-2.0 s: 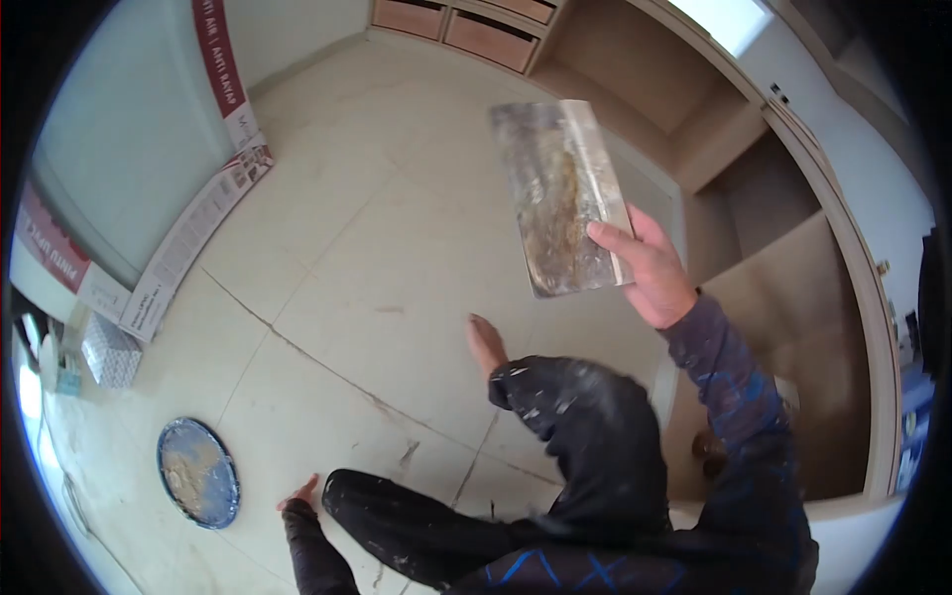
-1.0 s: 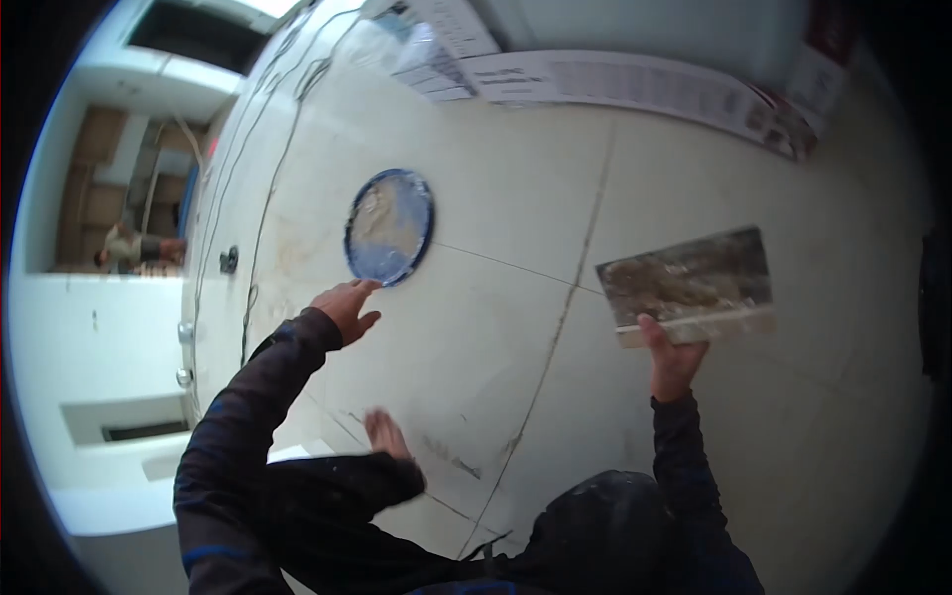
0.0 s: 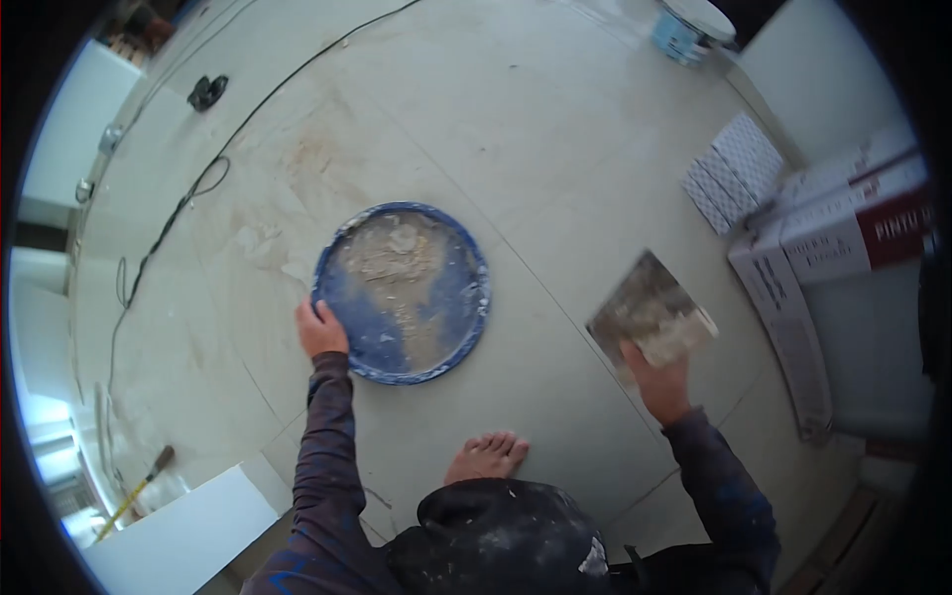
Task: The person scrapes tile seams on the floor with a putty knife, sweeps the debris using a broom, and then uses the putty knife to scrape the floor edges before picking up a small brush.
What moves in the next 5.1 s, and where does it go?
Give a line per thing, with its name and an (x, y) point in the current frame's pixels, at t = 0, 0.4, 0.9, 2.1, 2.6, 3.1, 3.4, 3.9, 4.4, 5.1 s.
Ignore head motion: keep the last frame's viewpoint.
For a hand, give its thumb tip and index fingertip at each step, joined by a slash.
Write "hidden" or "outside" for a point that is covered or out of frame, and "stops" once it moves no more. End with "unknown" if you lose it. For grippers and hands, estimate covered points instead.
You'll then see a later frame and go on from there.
wide putty knife with wooden grip: (650, 315) (584, 69) (631, 86) (842, 445) (843, 285) (749, 74) (761, 71) (742, 96) (660, 144) (507, 239)
round blue lid with debris: (400, 293) (406, 256) (413, 205) stops
left hand: (320, 303)/(308, 298) (324, 313)/(309, 321) (351, 266)/(325, 265) (673, 247)/(674, 217) (796, 315)/(813, 270) (747, 112)/(737, 111) (750, 100)/(737, 95) (718, 116)/(712, 115) (639, 167)/(633, 167) (505, 259)/(498, 256)
right hand: (625, 349)/(635, 327) (585, 97)/(585, 97) (641, 119)/(642, 121) (832, 455)/(832, 453) (837, 288)/(837, 284) (734, 320)/(743, 293) (658, 380)/(663, 363) (661, 367)/(663, 348) stops

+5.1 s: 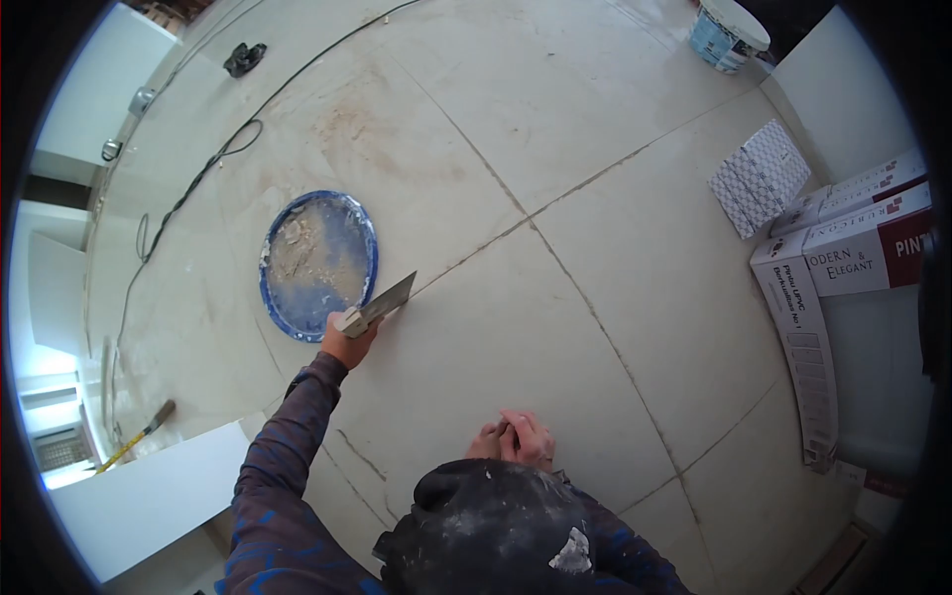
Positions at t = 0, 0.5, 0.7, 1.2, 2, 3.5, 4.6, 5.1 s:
wide putty knife with wooden grip: (378, 305) (306, 373) (286, 387) (268, 338) (673, 354) (501, 292) (632, 294) (621, 220)
left hand: (374, 323)/(370, 320) (309, 373)/(307, 372) (287, 389)/(291, 385) (293, 381)/(291, 366) (591, 439)/(611, 378) (392, 382)/(390, 354) (325, 377)/(319, 352) (479, 416)/(478, 411)
right hand: (511, 429)/(509, 412) (509, 429)/(504, 414) (507, 431)/(502, 417) (505, 424)/(501, 404) (644, 388)/(648, 370) (528, 304)/(509, 268) (654, 298)/(626, 280) (638, 213)/(604, 207)

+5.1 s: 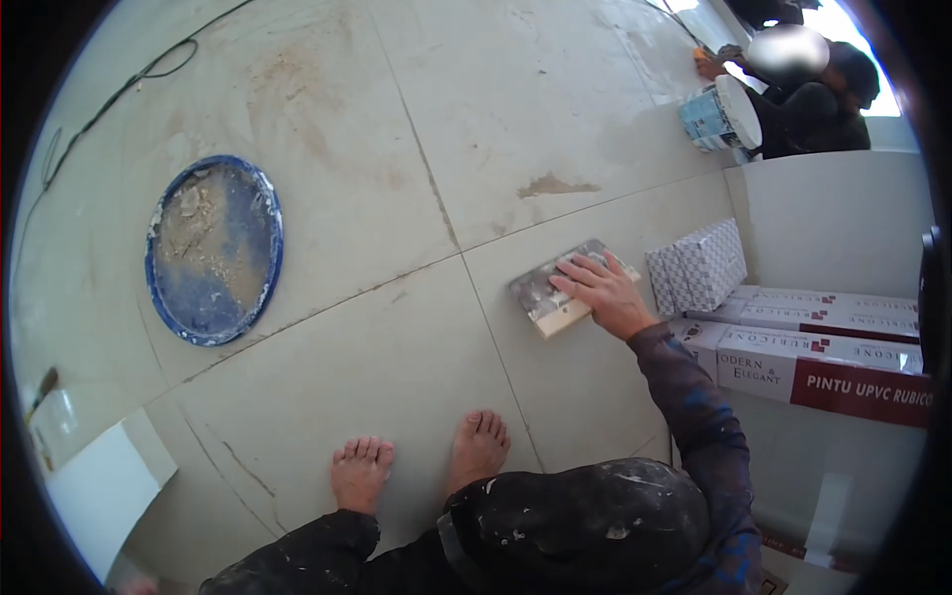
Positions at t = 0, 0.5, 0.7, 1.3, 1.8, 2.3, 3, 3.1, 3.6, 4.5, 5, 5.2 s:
wide putty knife with wooden grip: (568, 289) (539, 282) (524, 242) (494, 190) (413, 235) (355, 186) (372, 117) (385, 104) (413, 99) (413, 103) (388, 131) (339, 343)
left hand: (381, 451)/(381, 447) (326, 448)/(320, 447) (314, 447)/(308, 447) (317, 451)/(311, 447) (315, 452)/(310, 448) (313, 453)/(309, 448) (255, 520)/(232, 509) (209, 577)/(179, 559) unknown
right hand: (588, 285)/(556, 270) (561, 277)/(530, 262) (546, 251)/(515, 230) (524, 206)/(485, 180) (426, 254)/(429, 215) (360, 213)/(373, 174) (372, 143)/(384, 125) (387, 127)/(397, 110) (420, 123)/(421, 94) (420, 125)/(420, 93) (416, 161)/(397, 128) (351, 350)/(317, 326)

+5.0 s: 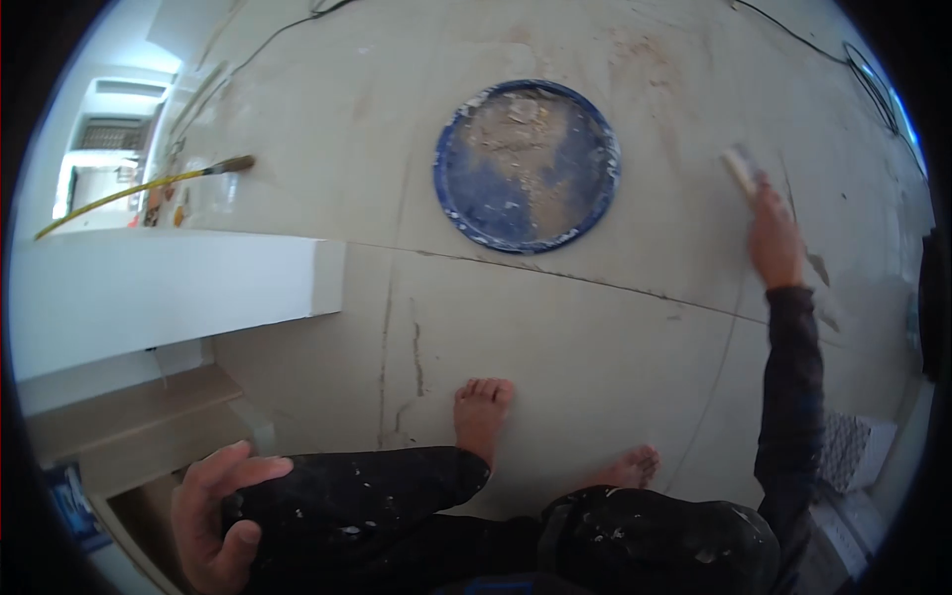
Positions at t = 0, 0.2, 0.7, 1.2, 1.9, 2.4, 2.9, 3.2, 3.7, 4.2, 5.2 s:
wide putty knife with wooden grip: (750, 178) (632, 327) (627, 341) (623, 330) (672, 259) (711, 244) (673, 333) (698, 300) (604, 277) (532, 343) (447, 309)
round blue lid with debris: (527, 167) (527, 167) (527, 167) (527, 167) (527, 167) (527, 167) (525, 165) (523, 163) (508, 160) stops
left hand: (262, 532)/(235, 437) (263, 520)/(238, 423) (272, 531)/(243, 425) (308, 554)/(265, 422) (298, 560)/(261, 440) (276, 405)/(278, 314) (451, 194)/(422, 182) (449, 190)/(428, 179) (456, 242)/(434, 232) (426, 345)/(405, 333) (419, 400)/(397, 389)
right hand: (759, 220)/(758, 181) (636, 340)/(624, 301) (616, 351)/(610, 315) (612, 338)/(609, 302) (659, 269)/(663, 234) (701, 252)/(706, 218) (664, 341)/(663, 298) (683, 318)/(679, 274) (595, 298)/(587, 264) (520, 355)/(511, 329) (464, 304)/(460, 296)

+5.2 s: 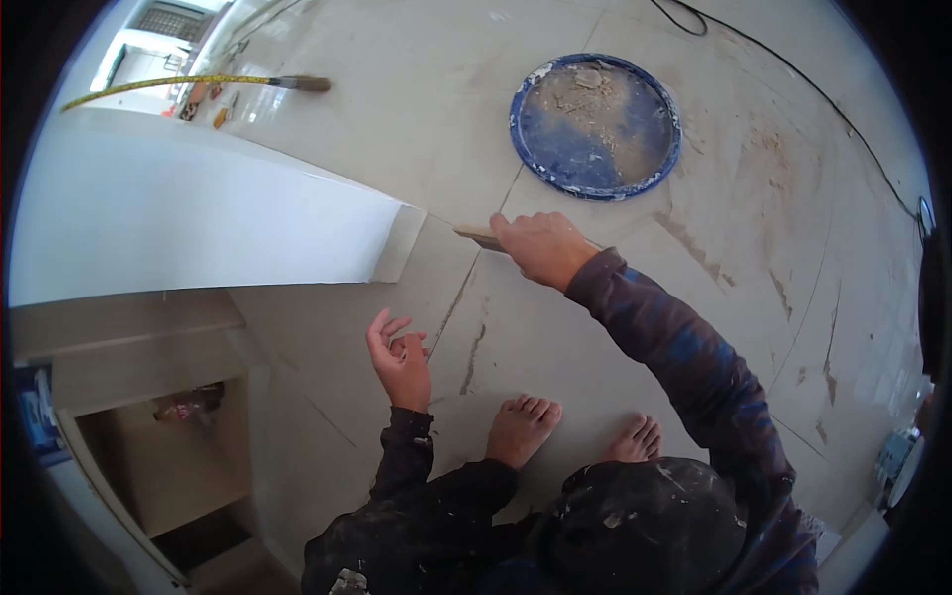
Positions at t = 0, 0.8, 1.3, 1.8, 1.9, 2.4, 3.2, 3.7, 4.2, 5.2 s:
wide putty knife with wooden grip: (491, 239) (447, 234) (651, 337) (679, 306) (656, 292) (515, 237) (489, 161) (504, 145) (504, 152) (399, 340)
left hand: (409, 338)/(387, 315) (393, 354)/(372, 333) (404, 352)/(385, 330) (501, 347)/(501, 318) (546, 360)/(546, 313) (525, 302)/(515, 272) (478, 203)/(475, 195) (491, 184)/(488, 173) (488, 189)/(488, 176) (386, 381)/(387, 365)
right hand: (513, 242)/(512, 232) (484, 246)/(481, 237) (685, 360)/(681, 343) (695, 327)/(711, 298) (667, 313)/(688, 282) (561, 257)/(573, 227) (619, 153)/(610, 136) (642, 199)/(634, 182) (656, 216)/(650, 201) (643, 339)/(642, 316)

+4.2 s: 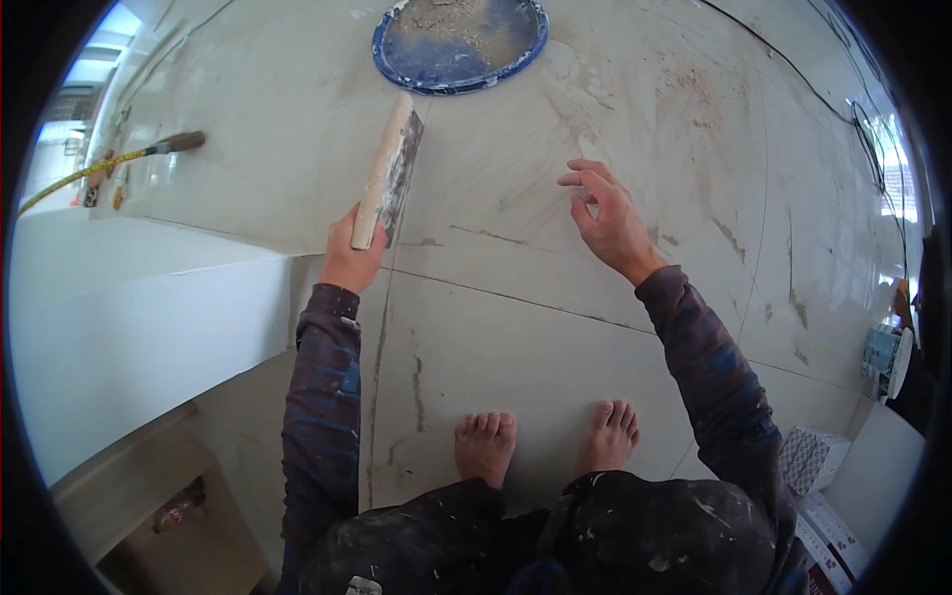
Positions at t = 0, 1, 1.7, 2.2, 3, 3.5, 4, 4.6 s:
wide putty knife with wooden grip: (388, 173) (347, 404) (434, 442) (404, 424) (328, 392) (335, 391) (348, 389) (388, 388)
left hand: (381, 222)/(378, 205) (349, 448)/(345, 432) (423, 476)/(416, 452) (396, 455)/(383, 436) (325, 416)/(316, 396) (329, 414)/(322, 394) (334, 412)/(327, 391) (361, 412)/(359, 391)
right hand: (581, 199)/(569, 182) (597, 345)/(589, 321) (452, 431)/(428, 388) (413, 426)/(412, 398) (570, 412)/(571, 388) (560, 413)/(560, 390) (562, 412)/(561, 389) (536, 413)/(534, 390)

